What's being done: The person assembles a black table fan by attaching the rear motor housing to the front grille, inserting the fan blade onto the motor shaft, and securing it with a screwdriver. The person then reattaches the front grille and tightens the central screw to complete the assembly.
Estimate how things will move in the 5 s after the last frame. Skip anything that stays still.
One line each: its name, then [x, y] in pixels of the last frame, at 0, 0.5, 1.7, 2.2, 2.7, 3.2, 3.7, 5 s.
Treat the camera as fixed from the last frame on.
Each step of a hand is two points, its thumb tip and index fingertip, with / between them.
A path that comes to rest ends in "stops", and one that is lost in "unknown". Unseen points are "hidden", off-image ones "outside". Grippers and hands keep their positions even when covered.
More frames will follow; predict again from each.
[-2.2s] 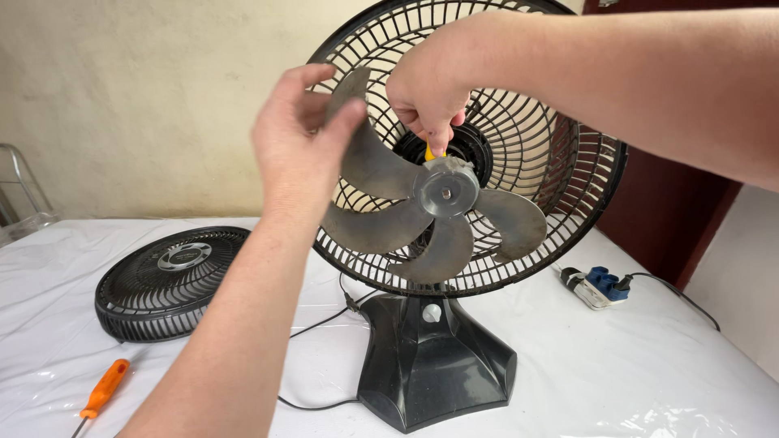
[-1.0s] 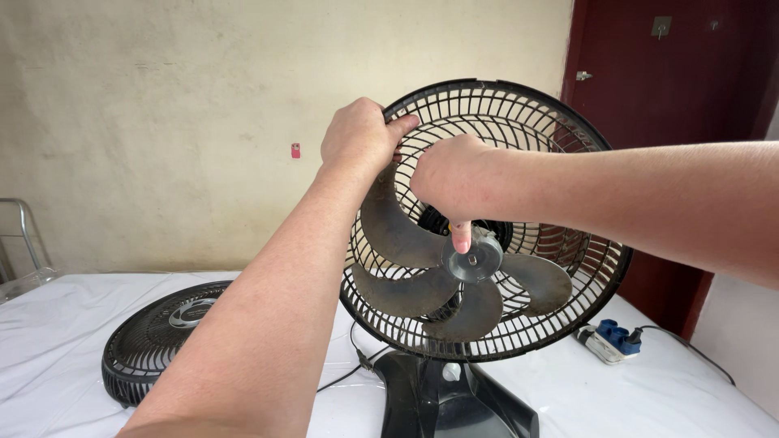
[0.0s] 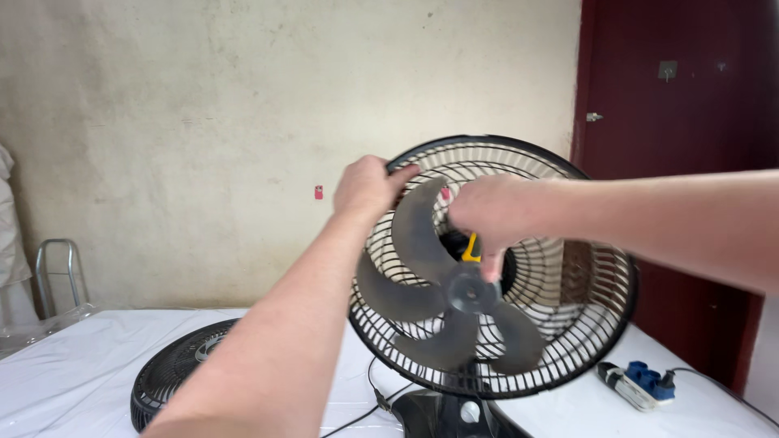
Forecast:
gray fan blade: [470, 292] [466, 279] [464, 285] [459, 289] [487, 284] [487, 284] [466, 269] [431, 269]
yellow and green screwdriver: [471, 248] [494, 250] [487, 259] [476, 262] [525, 273] [544, 307] [534, 305] [487, 256]
black table fan: [489, 265] [484, 247] [478, 250] [477, 253] [504, 254] [505, 250] [502, 244] [449, 234]
left hand: [421, 168]/[399, 190] [438, 164]/[419, 153] [486, 182]/[452, 167] [488, 187]/[452, 171] [486, 177]/[458, 155] [451, 272]/[420, 267] [511, 308]/[426, 270] [460, 305]/[500, 333]
right hand: [498, 279]/[494, 236] [498, 276]/[522, 260] [487, 308]/[528, 263] [485, 312]/[506, 268] [534, 309]/[555, 284] [535, 332]/[557, 342] [535, 343]/[557, 352] [508, 269]/[503, 252]

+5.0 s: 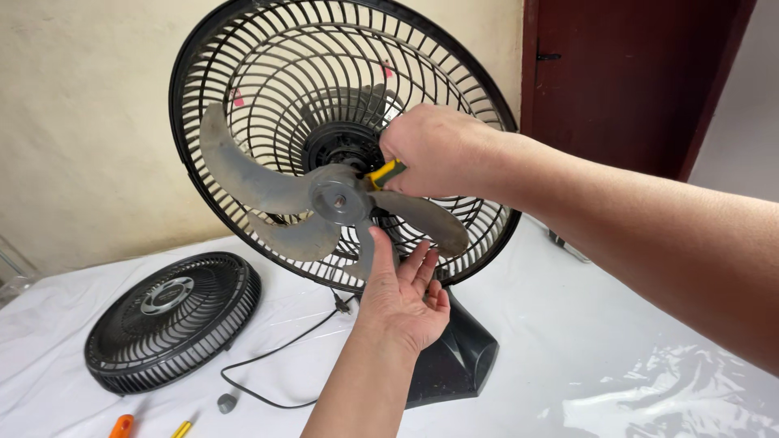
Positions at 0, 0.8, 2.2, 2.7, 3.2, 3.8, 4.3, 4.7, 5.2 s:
yellow and green screwdriver: [381, 176] [376, 185] [390, 196] [387, 186] [384, 183] [373, 182] [366, 195] [361, 184] [359, 191]
left hand: [369, 233]/[426, 249] [381, 178]/[406, 193] [374, 199]/[380, 207] [382, 227]/[374, 222] [387, 228]/[381, 230] [384, 224]/[381, 225] [390, 213]/[391, 213] [399, 219]/[396, 215] [396, 229]/[390, 225]
right hand: [404, 188]/[402, 169] [404, 187]/[404, 175] [398, 212]/[427, 191] [395, 200]/[432, 191] [382, 195]/[419, 188] [374, 196]/[406, 190] [367, 209]/[403, 197] [368, 206]/[405, 181] [367, 209]/[401, 183]

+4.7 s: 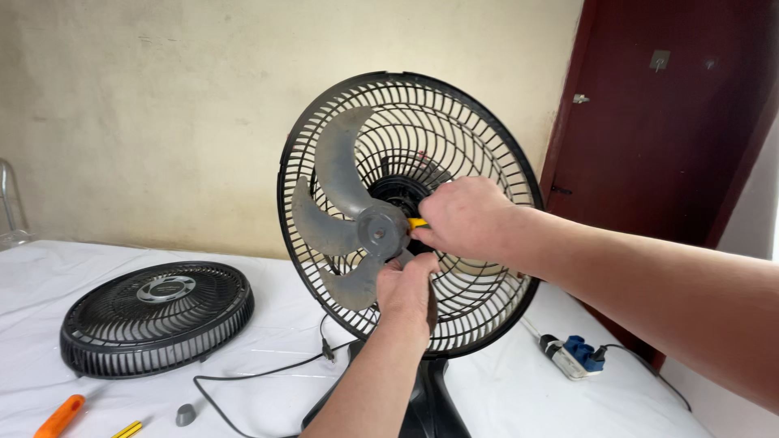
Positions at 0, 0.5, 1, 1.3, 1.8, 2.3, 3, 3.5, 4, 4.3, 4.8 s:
gray fan blade: [381, 231] [376, 233] [377, 238] [391, 241] [394, 237] [401, 238] [412, 244] [410, 245] [415, 248] [413, 244] [409, 239]
yellow and green screwdriver: [416, 224] [413, 229] [414, 229] [445, 230] [458, 205] [469, 202] [479, 200] [479, 205] [485, 216] [504, 186] [546, 199]
black table fan: [402, 200] [397, 202] [397, 204] [409, 207] [416, 207] [416, 207] [416, 207] [416, 207] [416, 207] [416, 207] [424, 206]
left hand: [435, 262]/[430, 258] [432, 269]/[425, 265] [433, 261]/[426, 261] [365, 254]/[354, 269] [366, 189]/[330, 167] [398, 253]/[393, 231] [411, 255]/[392, 239] [411, 259]/[392, 239] [413, 261]/[393, 240] [411, 255]/[387, 235] [413, 252]/[407, 242]
right hand: [419, 243]/[452, 232] [416, 245]/[447, 233] [413, 245]/[445, 235] [440, 241]/[479, 240] [452, 212]/[489, 233] [461, 211]/[492, 221] [473, 210]/[496, 213] [475, 215]/[496, 218] [484, 217]/[505, 238] [501, 197]/[509, 206] [555, 209]/[558, 220]

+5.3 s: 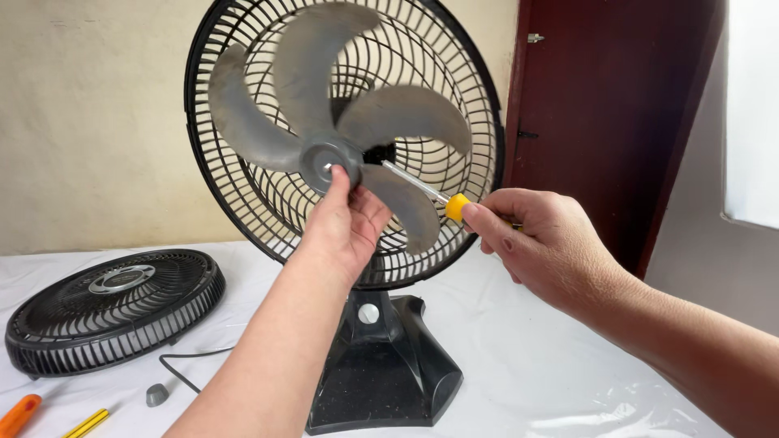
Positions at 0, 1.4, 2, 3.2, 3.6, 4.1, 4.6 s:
gray fan blade: [330, 163] [351, 186] [374, 180] [353, 183] [369, 188] [360, 195] [355, 189]
yellow and green screwdriver: [459, 208] [500, 198] [496, 186] [412, 236] [304, 353] outside [189, 402]
left hand: [337, 166]/[365, 175] [351, 209]/[328, 192] [364, 201]/[341, 176] [345, 204]/[321, 193] [268, 323]/[295, 335] [179, 422]/[183, 428] [199, 411]/[170, 397]
right hand: [463, 208]/[473, 235] [501, 199]/[495, 231] [499, 190]/[495, 210] [429, 248]/[433, 248] [379, 263]/[386, 249] [358, 200]/[346, 159] [350, 201]/[349, 174]

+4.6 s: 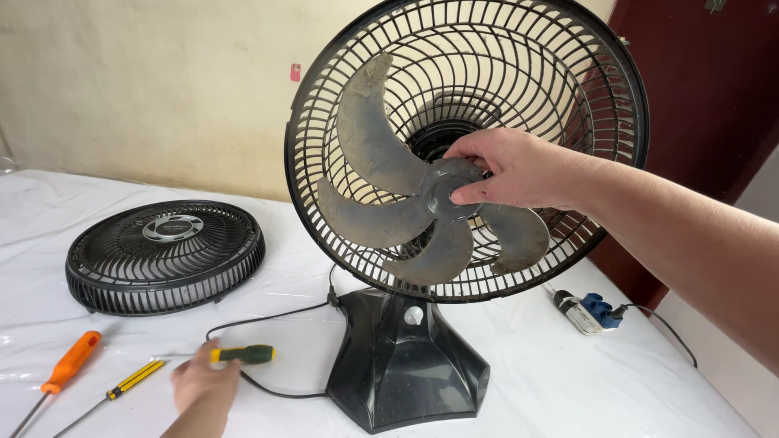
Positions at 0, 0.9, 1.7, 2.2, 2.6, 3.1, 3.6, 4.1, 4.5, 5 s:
gray fan blade: [452, 190] [457, 187] [459, 190] [455, 194] [463, 196] [472, 193] [477, 187] [479, 189] [480, 192] [486, 195]
yellow and green screwdriver: [226, 355] [225, 394] stops
left hand: [234, 365]/[206, 347] [441, 199]/[421, 187] [447, 197]/[421, 207] [446, 205]/[429, 220] [466, 216]/[435, 205] [469, 211]/[432, 206] [483, 211]/[437, 194] [494, 213]/[435, 201] [498, 221]/[440, 182] [487, 228]/[437, 194]
right hand: [450, 203]/[445, 172] [463, 202]/[454, 172] [463, 204]/[462, 172] [457, 209]/[459, 182] [467, 214]/[460, 172] [472, 207]/[466, 174] [472, 199]/[466, 160] [472, 198]/[467, 161] [469, 207]/[467, 154] [466, 206]/[468, 155]

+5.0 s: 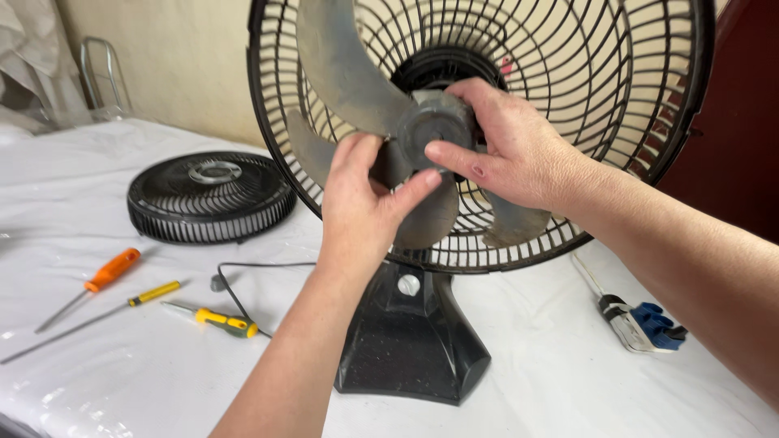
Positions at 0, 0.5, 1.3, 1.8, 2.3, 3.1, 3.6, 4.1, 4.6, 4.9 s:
gray fan blade: [436, 133] [438, 132] [403, 126] [409, 130] [413, 124] [412, 120] [409, 119] [409, 119] [411, 120] [420, 127]
left hand: [445, 180]/[399, 136] [286, 283]/[275, 298] [369, 164]/[374, 98] [381, 193]/[382, 140] [399, 198]/[397, 166] [376, 182]/[380, 136] [369, 175]/[383, 135] [361, 172]/[382, 131] [352, 155]/[379, 113] [344, 150]/[249, 41]
right hand: [429, 153]/[448, 94] [330, 194]/[341, 184] [420, 144]/[393, 175] [421, 140]/[405, 165] [419, 133]/[400, 162] [422, 128]/[412, 152] [410, 131]/[417, 180] [405, 159]/[438, 184] [430, 157]/[449, 80] [417, 154]/[433, 105]

